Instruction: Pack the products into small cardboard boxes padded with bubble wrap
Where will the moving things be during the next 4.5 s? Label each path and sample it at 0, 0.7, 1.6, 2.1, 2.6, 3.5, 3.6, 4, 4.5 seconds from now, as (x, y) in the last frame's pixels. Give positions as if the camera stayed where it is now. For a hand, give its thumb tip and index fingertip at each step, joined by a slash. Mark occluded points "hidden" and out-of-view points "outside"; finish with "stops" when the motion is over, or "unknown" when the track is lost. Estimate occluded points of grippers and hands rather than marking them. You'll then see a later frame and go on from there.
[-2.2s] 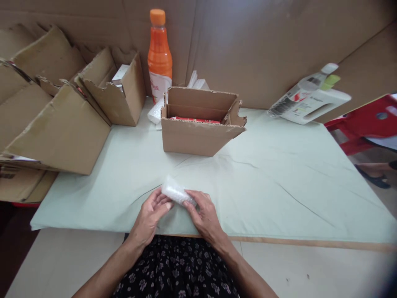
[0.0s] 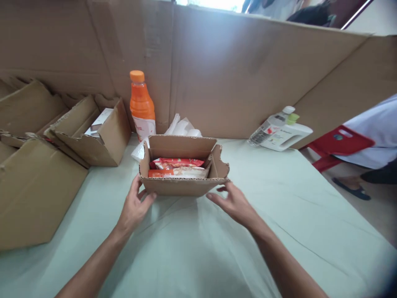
rolled bubble wrap: (186, 173) (163, 242) hidden hidden hidden hidden hidden hidden hidden
cardboard box with red snack packets: (181, 170) (164, 228) (362, 209) (374, 167) (326, 166) stops
cardboard box with white carton: (96, 132) (96, 132) (96, 132) (96, 132) (96, 132) (98, 137) (89, 178) (95, 262) (182, 201)
left hand: (154, 189)/(145, 170) (127, 253)/(122, 235) (277, 205)/(259, 181) (216, 237)/(220, 229) (195, 245)/(199, 236) (91, 147)/(97, 147) (82, 193)/(85, 198) outside (151, 240)/(129, 208)
right hand: (212, 189)/(211, 177) (203, 262)/(207, 226) (321, 227)/(364, 221) (332, 180)/(390, 181) unknown

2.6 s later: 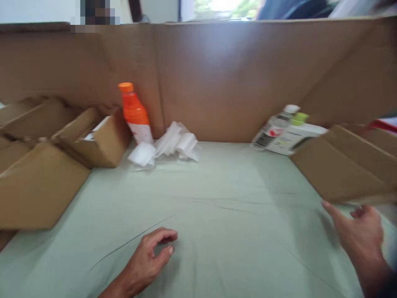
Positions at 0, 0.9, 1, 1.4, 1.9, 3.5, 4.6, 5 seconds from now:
cardboard box with white carton: (96, 137) (75, 140) (45, 177) (45, 257) (153, 202) (183, 167) (164, 163) (164, 163)
bubble wrap sheet: (143, 154) (143, 154) (143, 154) (143, 154) (143, 154) hidden (123, 263) (136, 254)
left hand: (171, 247)/(178, 238) (83, 147)/(87, 148) (64, 185)/(65, 189) outside (125, 236)/(110, 204) unknown

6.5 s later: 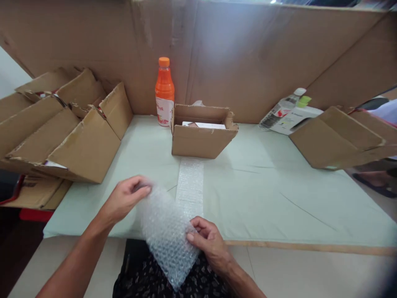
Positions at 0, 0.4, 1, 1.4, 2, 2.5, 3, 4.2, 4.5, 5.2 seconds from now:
bubble wrap sheet: (190, 189) (189, 195) (188, 202) (188, 192) (190, 189) (190, 185) (191, 183) (191, 185) (184, 200) (225, 116)
bubble wrap sheet: (167, 233) (188, 202) (188, 202) (188, 192) (190, 190) (190, 186) (191, 183) (190, 186) (183, 201) (225, 116)
left hand: (152, 188)/(151, 192) (189, 177)/(195, 170) (176, 206)/(189, 206) (177, 204)/(181, 190) (181, 203)/(183, 192) (179, 200)/(184, 192) (177, 212)/(185, 206) (177, 197)/(172, 186) (187, 201)/(186, 195) (180, 136)/(186, 132)
right hand: (185, 233)/(187, 233) (196, 229)/(201, 208) (195, 240)/(191, 231) (204, 215)/(196, 210) (194, 222)/(190, 226) (195, 209)/(193, 203) (190, 214)/(186, 207) (196, 197)/(191, 192) (195, 208)/(193, 197) (234, 122)/(231, 118)

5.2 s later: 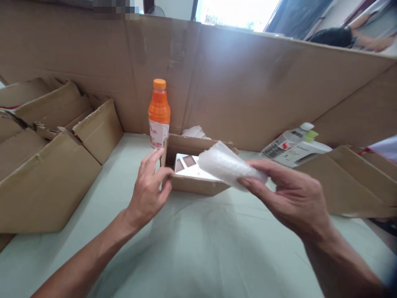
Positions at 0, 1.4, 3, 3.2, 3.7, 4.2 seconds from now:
cardboard box with white carton: (195, 168) (196, 166) outside outside outside outside
bubble wrap sheet: (228, 166) (171, 156) hidden hidden hidden hidden
bubble wrap sheet: (228, 166) (171, 156) hidden hidden hidden hidden
left hand: (167, 177)/(175, 173) (180, 188)/(171, 165) (385, 285)/(376, 253) outside/(363, 267) outside/(355, 287) (335, 297)/(352, 295)
right hand: (241, 177)/(236, 169) (223, 189)/(226, 177) outside outside outside outside

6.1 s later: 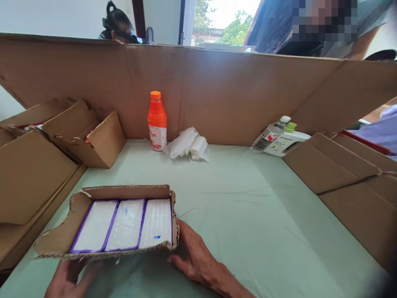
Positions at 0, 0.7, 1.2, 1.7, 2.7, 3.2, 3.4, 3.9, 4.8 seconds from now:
cardboard box with purple tissue packs: (115, 223) (187, 173) (187, 173) (187, 173) (187, 173) (187, 173) (187, 173) (187, 172) (188, 159)
bubble wrap sheet: (199, 147) (199, 147) (204, 143) (235, 163) (204, 230) (183, 225) (182, 229) (183, 250) (186, 250)
folded bubble wrap piece: hidden hidden hidden (230, 183) (220, 167) stops
right hand: (172, 256)/(172, 217) (216, 148)/(209, 145) (214, 135)/(210, 136) (247, 164)/(248, 167) (232, 220)/(227, 224) (222, 168)/(222, 167) (234, 184)/(231, 180) (203, 189)/(206, 181) (229, 239)/(220, 228)

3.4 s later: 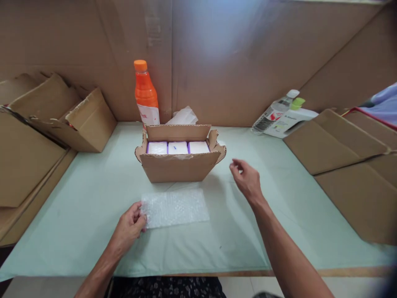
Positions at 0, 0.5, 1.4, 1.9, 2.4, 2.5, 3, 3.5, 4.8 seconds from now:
cardboard box with purple tissue packs: (179, 154) (179, 154) (180, 140) stops
bubble wrap sheet: (174, 208) (174, 226) (177, 227) (174, 225) (175, 226) (176, 230) (175, 204) (181, 203) (181, 130)
left hand: (148, 213)/(145, 203) (156, 169)/(151, 159) (153, 220)/(161, 210) (155, 174)/(151, 157) (150, 206)/(159, 202) (149, 205)/(155, 207) (148, 217)/(159, 210) (150, 201)/(148, 197) unknown
right hand: (229, 165)/(227, 161) (197, 170)/(201, 163) (220, 216)/(213, 207) (203, 171)/(204, 156) (201, 218)/(197, 210) (202, 217)/(198, 216) (200, 221)/(192, 213) (210, 198)/(212, 196) (206, 133)/(202, 134)

